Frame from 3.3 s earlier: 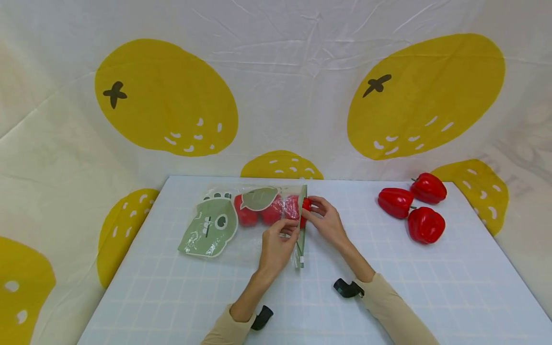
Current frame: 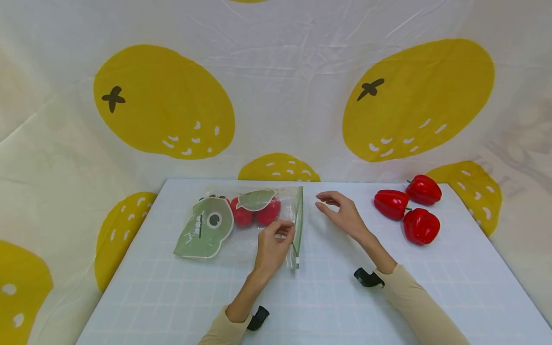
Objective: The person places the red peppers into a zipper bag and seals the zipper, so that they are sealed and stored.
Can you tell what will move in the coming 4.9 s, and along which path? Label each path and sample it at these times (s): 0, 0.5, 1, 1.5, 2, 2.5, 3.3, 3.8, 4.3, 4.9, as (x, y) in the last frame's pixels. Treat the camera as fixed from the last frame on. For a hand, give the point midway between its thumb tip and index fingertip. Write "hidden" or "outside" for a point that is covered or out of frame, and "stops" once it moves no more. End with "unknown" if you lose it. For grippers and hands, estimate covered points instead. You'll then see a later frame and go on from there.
red bell pepper: (391, 204) (391, 204) (391, 204) (391, 204) (390, 203) (390, 203) (387, 202) (381, 197) (369, 198) (347, 203)
right hand: (317, 202) (346, 193) (368, 190) (383, 194) (387, 201) (390, 203) (390, 199) (385, 193) (376, 193) (353, 199)

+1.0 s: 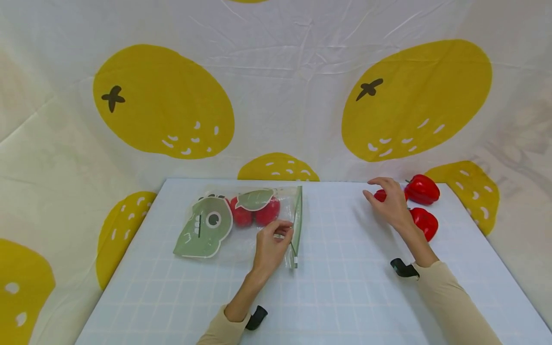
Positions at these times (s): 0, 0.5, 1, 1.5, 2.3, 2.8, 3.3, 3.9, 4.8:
red bell pepper: (388, 202) (388, 202) (389, 203) (389, 202) (386, 201) (379, 197) (367, 197) (346, 203) (311, 214)
right hand: (367, 189) (381, 193) (385, 200) (389, 202) (389, 199) (384, 192) (375, 192) (351, 198) (314, 210)

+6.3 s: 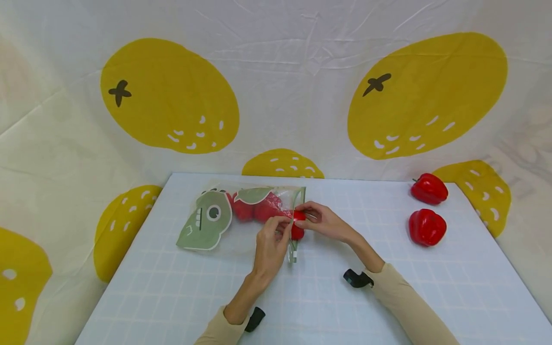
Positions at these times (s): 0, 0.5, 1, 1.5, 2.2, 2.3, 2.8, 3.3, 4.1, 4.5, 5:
red bell pepper: (291, 222) (285, 221) (281, 221) (271, 222) (260, 228) stops
right hand: (296, 219) (292, 216) (290, 215) (288, 218) (283, 225) (285, 224) (294, 218) (310, 213) (342, 207) (365, 206) (395, 208)

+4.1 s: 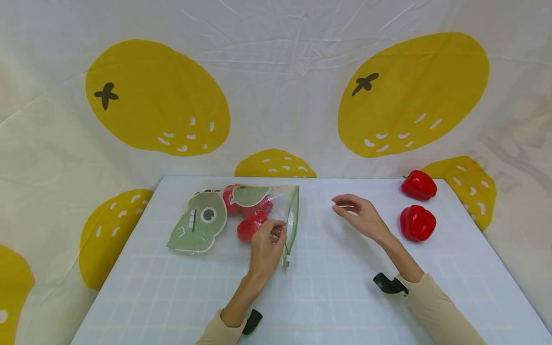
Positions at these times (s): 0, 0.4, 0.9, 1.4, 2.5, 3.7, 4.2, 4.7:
red bell pepper: (417, 223) (417, 223) (417, 223) (417, 222) (421, 224) (383, 209) (365, 206) (343, 207)
right hand: (334, 206) (357, 204) (386, 205) (407, 209) (426, 218) (396, 204) (379, 202) (355, 202)

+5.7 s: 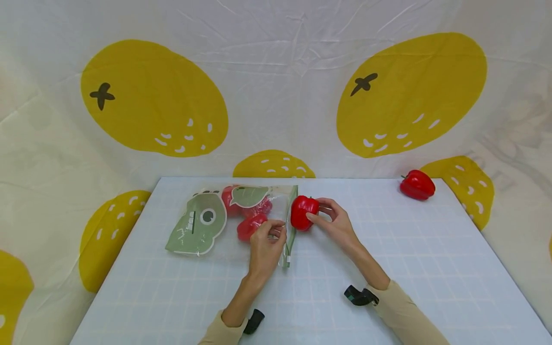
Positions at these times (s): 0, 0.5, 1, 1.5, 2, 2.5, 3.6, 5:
red bell pepper: (258, 204) (258, 204) (258, 204) (255, 203) (253, 202) (250, 201) stops
red bell pepper: (253, 228) (253, 228) (253, 228) (246, 228) (242, 229) (236, 230) (229, 229) (230, 229)
red bell pepper: (304, 213) (292, 213) (283, 215) (273, 216) (270, 217) (265, 220) (258, 220) (259, 220)
right hand: (312, 209) (298, 209) (289, 212) (287, 216) (283, 217) (280, 217) (281, 214) (337, 194)

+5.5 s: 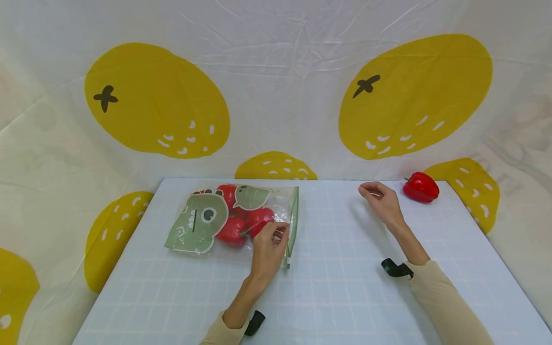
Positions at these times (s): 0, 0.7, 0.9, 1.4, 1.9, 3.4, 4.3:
right hand: (363, 188) (393, 180) (399, 179) (409, 180) (413, 183) (422, 187) (424, 188)

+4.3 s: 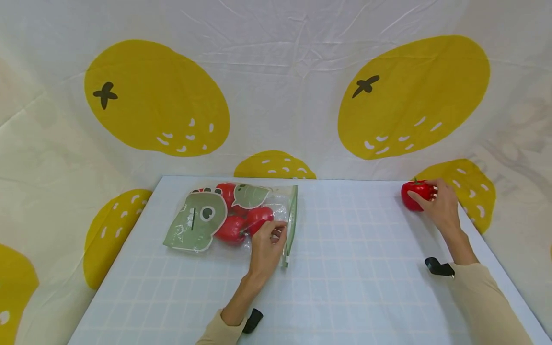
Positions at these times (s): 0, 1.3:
red bell pepper: (417, 196) (387, 197)
right hand: (422, 189) (396, 191)

